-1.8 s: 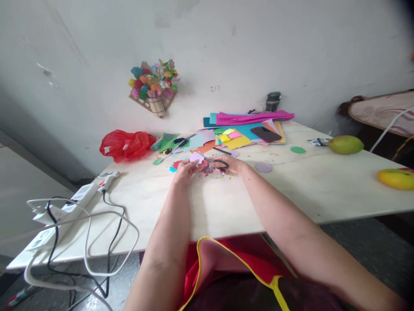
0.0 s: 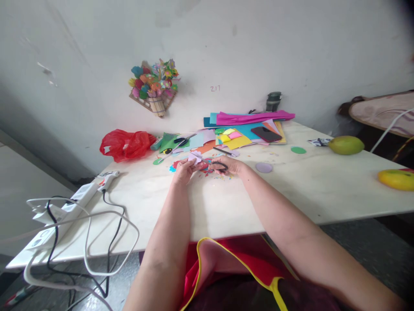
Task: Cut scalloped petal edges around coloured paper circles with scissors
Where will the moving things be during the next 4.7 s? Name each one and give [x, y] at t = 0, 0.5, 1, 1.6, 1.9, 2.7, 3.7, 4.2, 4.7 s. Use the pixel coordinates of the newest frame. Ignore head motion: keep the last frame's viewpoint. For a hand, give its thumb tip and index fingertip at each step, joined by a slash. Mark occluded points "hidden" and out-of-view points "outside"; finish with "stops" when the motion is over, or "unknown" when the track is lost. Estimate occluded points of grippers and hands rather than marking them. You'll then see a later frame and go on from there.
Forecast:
right hand: [207, 167]/[215, 170] [207, 166]/[210, 169] [207, 167]/[212, 169] [206, 167]/[209, 170] [205, 168]/[206, 168] [206, 169]/[209, 170] [205, 170]/[206, 168] [205, 168]/[212, 169] [206, 168]/[210, 170]

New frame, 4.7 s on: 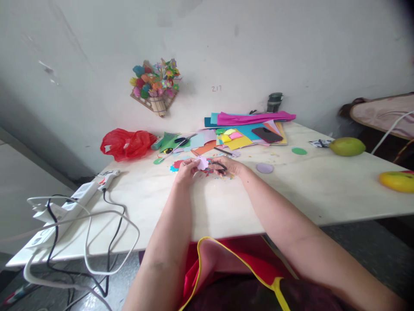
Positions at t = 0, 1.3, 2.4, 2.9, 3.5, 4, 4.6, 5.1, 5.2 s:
scalloped lilac paper circle: [202, 162] [203, 163] [203, 163] [201, 164] [197, 164] [195, 163] [197, 165] [193, 159] [193, 159]

